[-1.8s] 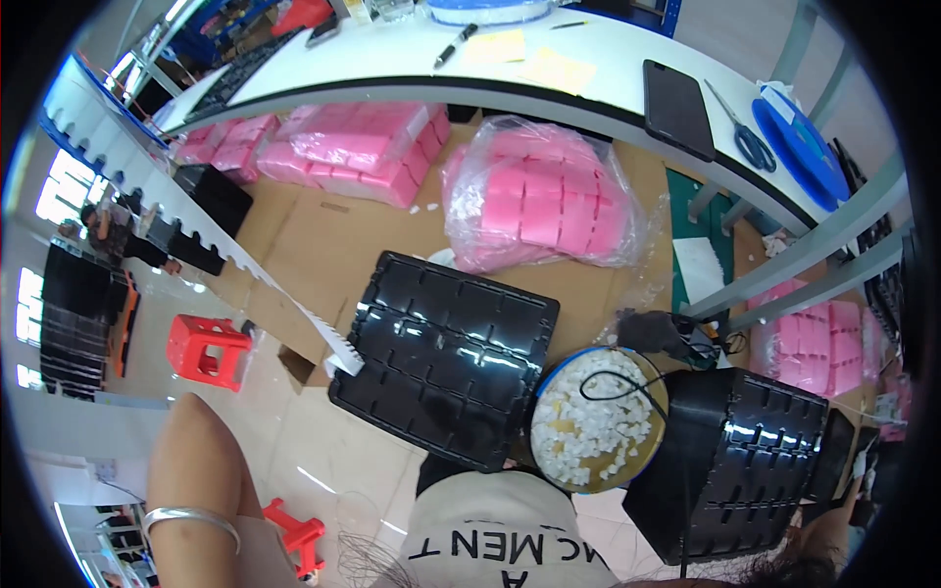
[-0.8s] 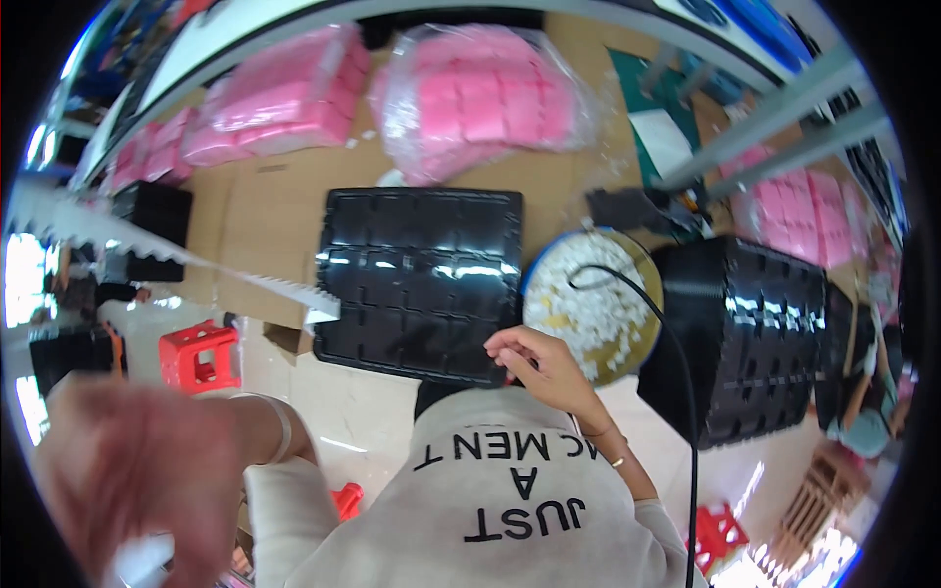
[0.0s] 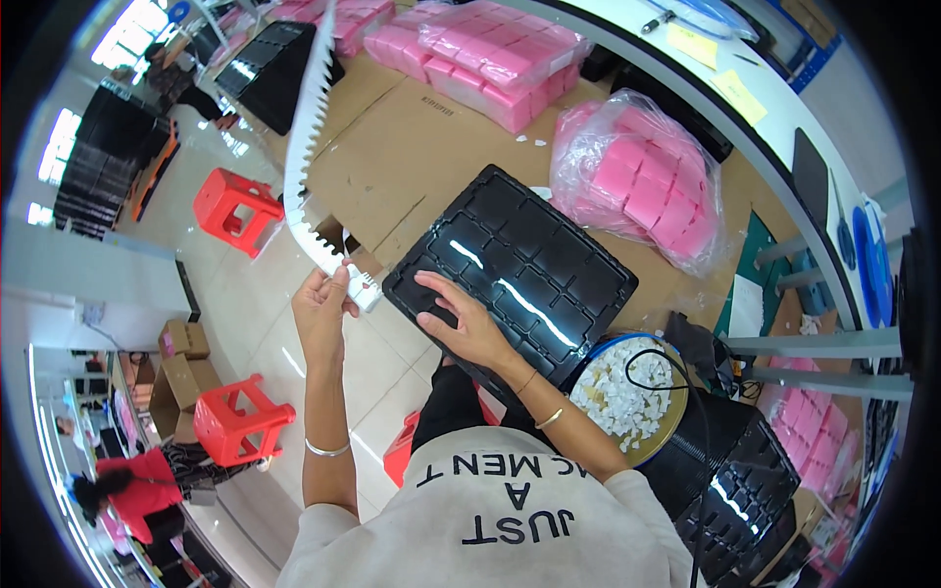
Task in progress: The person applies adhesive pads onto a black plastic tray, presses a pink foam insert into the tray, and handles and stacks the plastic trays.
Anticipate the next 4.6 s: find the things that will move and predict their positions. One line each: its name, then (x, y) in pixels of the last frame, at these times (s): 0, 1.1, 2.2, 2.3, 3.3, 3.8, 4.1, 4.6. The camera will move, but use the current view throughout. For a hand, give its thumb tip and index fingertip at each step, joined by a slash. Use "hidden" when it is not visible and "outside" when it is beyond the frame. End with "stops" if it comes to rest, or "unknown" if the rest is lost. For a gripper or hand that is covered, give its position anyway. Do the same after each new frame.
stack of black plastic trays: (515, 276) (515, 276) (508, 289) (508, 289) (497, 292) (494, 288) (503, 290) (512, 335)
long white strip of adhesive pads: (298, 213) (398, 287) (397, 194) (400, 195) (407, 195) (403, 191) (397, 199) (455, 202)
round tin of white scraps: (629, 394) (629, 394) (629, 394) (629, 394) (649, 365) (687, 310) (696, 295) (696, 295)
left hand: (342, 267)/(349, 261) (326, 322)/(382, 298) (404, 240)/(412, 238) (403, 242)/(411, 240) (412, 213)/(417, 217) (411, 210)/(424, 220) (408, 218)/(421, 227) (436, 250)/(449, 259)
right hand: (424, 319)/(421, 279) (450, 373)/(447, 368) (588, 312)/(592, 311) (587, 310)/(591, 310) (603, 427)/(605, 426) (614, 360)/(619, 358) (586, 350)/(586, 349) (580, 418)/(581, 416)

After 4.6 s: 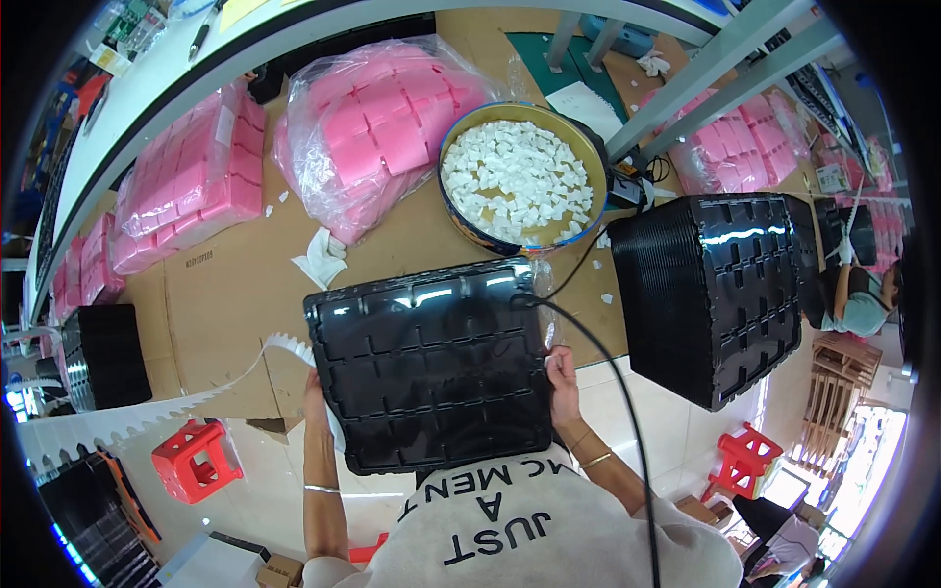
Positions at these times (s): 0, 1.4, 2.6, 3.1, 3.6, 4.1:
stack of black plastic trays: (429, 365) (452, 340) stops
long white strip of adhesive pads: (271, 344) (255, 334) (176, 405) stops
round tin of white scraps: (523, 176) (523, 176) (521, 158) (514, 158) stops
open plastic bag of pink foam inserts: (375, 126) (375, 126) (352, 131) (335, 184) (339, 185) (348, 172)
left hand: (313, 369)/(329, 360) (303, 265)/(309, 258) (309, 221)/(330, 182) (256, 278)/(280, 248) (246, 247)/(229, 242) (298, 250)/(288, 231)
right hand: (550, 359)/(549, 356) (623, 259)/(626, 258) (559, 206)/(573, 207) (558, 201)/(568, 204) (560, 228)/(559, 237) (536, 244)/(539, 252)

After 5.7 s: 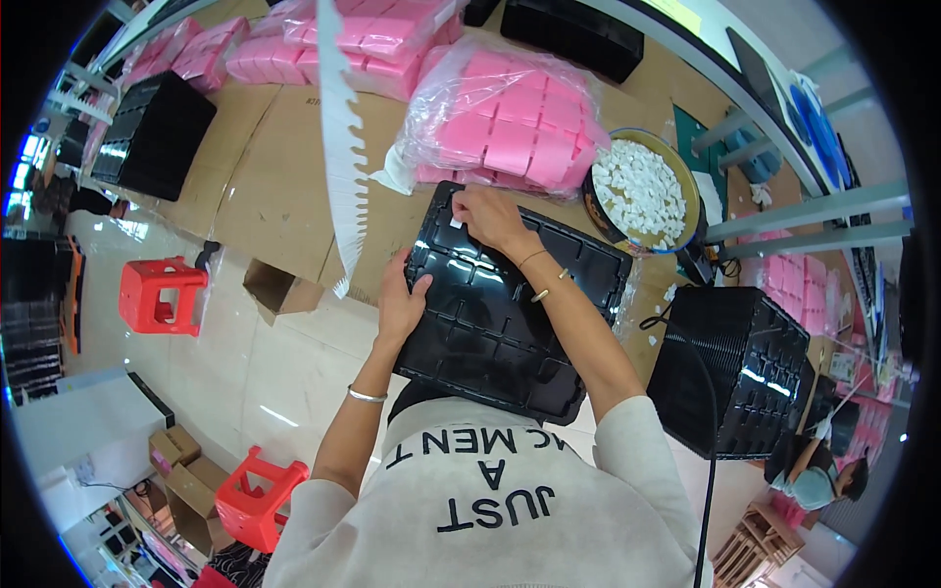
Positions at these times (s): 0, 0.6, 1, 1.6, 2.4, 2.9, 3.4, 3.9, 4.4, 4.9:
stack of black plastic trays: (509, 301) (514, 281) (514, 273) (525, 276) (525, 280) (533, 286) stops
long white strip of adhesive pads: (343, 169) (343, 169) (343, 169) (343, 169) (343, 169) (343, 169) (343, 169) (326, 178) (380, 232) (482, 239)
small white adhesive pad: (456, 222) (462, 196) (463, 187) (476, 191) hidden hidden (487, 195) (486, 192) (457, 296) (500, 337)
left hand: (426, 279)/(407, 251) (421, 255)/(412, 232) (422, 244)/(416, 220) (437, 251)/(429, 226) (437, 250)/(428, 227) (444, 257)/(437, 234) (439, 266)/(428, 240) (345, 278)/(336, 264) (393, 305)/(399, 315) (449, 282)/(462, 299)
right hand: (459, 219)/(464, 219) (470, 189)/(469, 186) (473, 179)/(471, 173) (480, 177)/(484, 176) (479, 183)/(481, 179) (485, 186)/(489, 182) (491, 187)/(494, 182) (494, 186)/(495, 180) (472, 291)/(473, 287) (503, 322)/(495, 322)

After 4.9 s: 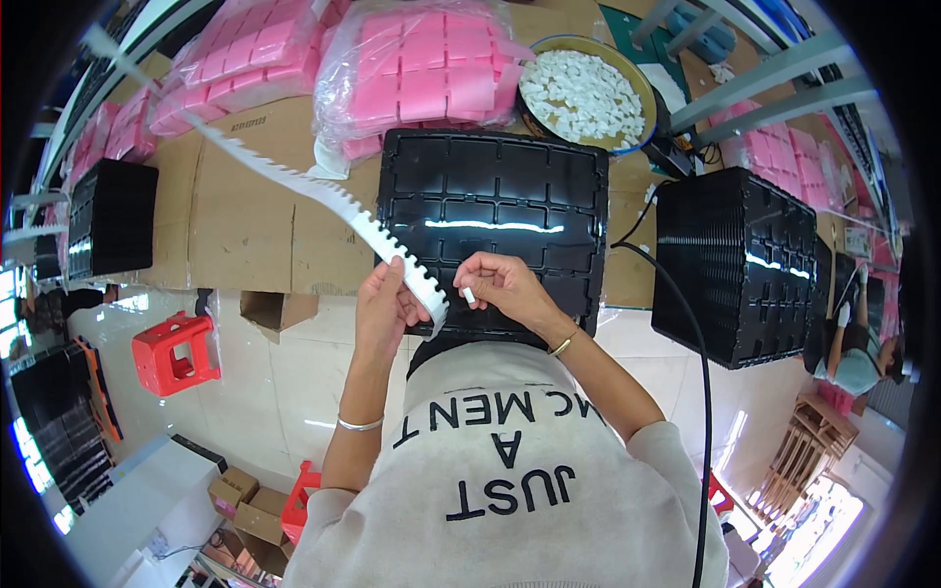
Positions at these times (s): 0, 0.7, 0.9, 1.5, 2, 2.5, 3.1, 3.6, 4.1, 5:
long white strip of adhesive pads: (350, 213) (350, 221) (363, 217) (360, 231) (367, 224) stops
small white adhesive pad: (469, 295) (462, 325) stops
small white adhesive pad: hidden hidden hidden (580, 188) (571, 174) (570, 174) (559, 210) (549, 244) (571, 172) (569, 171)
left hand: (395, 257)/(414, 270) (401, 262)/(411, 259) (424, 270)/(427, 269) (426, 309)/(430, 304) (431, 309)/(434, 302) (436, 297)/(438, 290) (434, 295)/(436, 288) stops
right hand: (461, 281)/(454, 283) (442, 310)/(442, 310) (457, 297)/(461, 294) (590, 187)/(590, 186) (578, 166)/(578, 164) (578, 165)/(577, 161) (566, 204)/(568, 194) (556, 240)/(554, 234) (575, 168)/(573, 165) (576, 165)/(578, 161)

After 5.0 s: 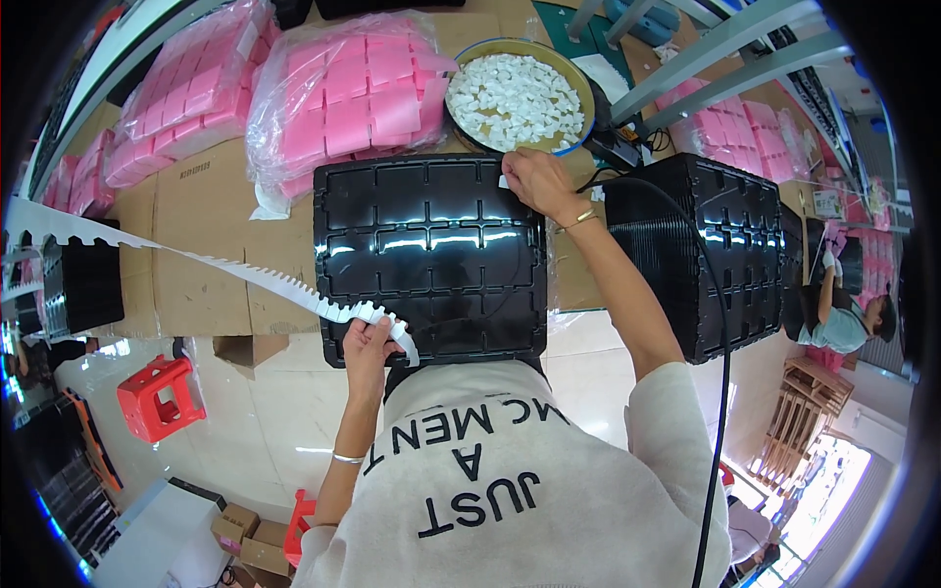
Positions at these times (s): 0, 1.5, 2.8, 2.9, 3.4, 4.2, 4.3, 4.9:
long white strip of adhesive pads: (287, 288) (275, 290) (311, 275) (309, 273) (280, 281) (205, 345) stops
left hand: (384, 318)/(387, 312) (379, 321)/(381, 315) (376, 345)/(369, 344) (376, 343)/(369, 342) (365, 343)/(356, 340) (344, 361)/(339, 354) (340, 358)/(341, 353) (323, 362)/(326, 359)
right hand: (510, 173)/(512, 169) (405, 330)/(407, 326) (523, 327)/(523, 324) (524, 326)/(523, 323) (427, 368)/(430, 363) (357, 355)/(361, 352) (356, 357)/(362, 354) (363, 333)/(368, 328)

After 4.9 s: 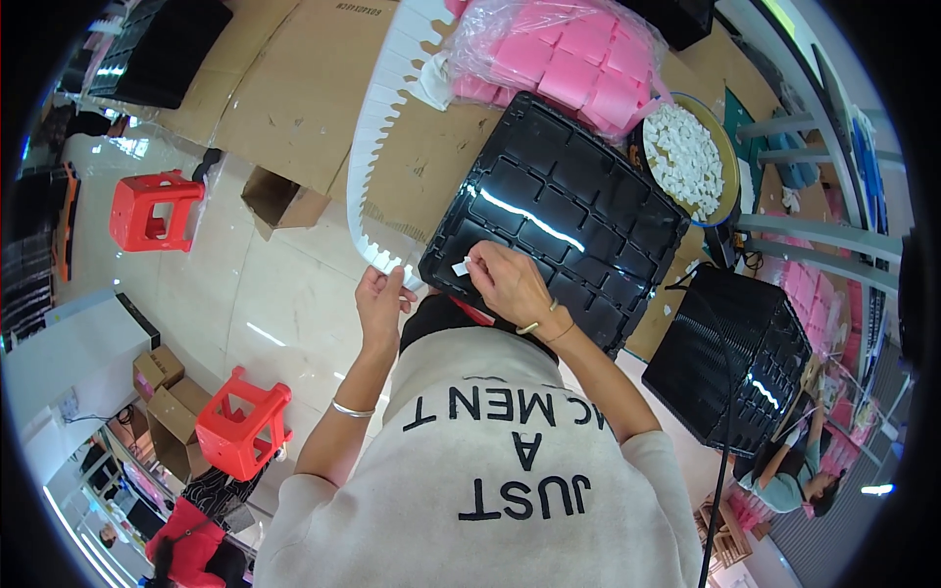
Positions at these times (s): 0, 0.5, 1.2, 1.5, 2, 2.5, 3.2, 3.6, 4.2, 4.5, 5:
long white strip of adhesive pads: (359, 173) (362, 177) (468, 113) stops
open plastic bag of pink foam inserts: (562, 62) (562, 62) (562, 62) (562, 62) (562, 62) (562, 62) (562, 62) (563, 50) (560, 53) (572, 49) (591, 57)
small white adhesive pad: (460, 269) (459, 266) (510, 219) (469, 273) (461, 267) hidden hidden hidden hidden hidden hidden
left hand: (400, 267)/(403, 265) (409, 259)/(411, 255) (392, 254)/(380, 245) (457, 253)/(453, 233) (453, 268)/(429, 220) (456, 273)/(437, 221) (519, 211)/(534, 205) (508, 60)/(508, 47) (486, 41)/(481, 42) outside/(507, 8) (585, 5)/outside
right hand: (474, 264)/(480, 262) (475, 262)/(477, 257) (518, 217)/(522, 216) (475, 269)/(480, 264) (468, 266)/(473, 261) (463, 269)/(468, 262) (658, 159)/(660, 152) (672, 157)/(681, 148) (611, 115)/(628, 112) (616, 109)/(633, 106) (601, 111)/(544, 101)

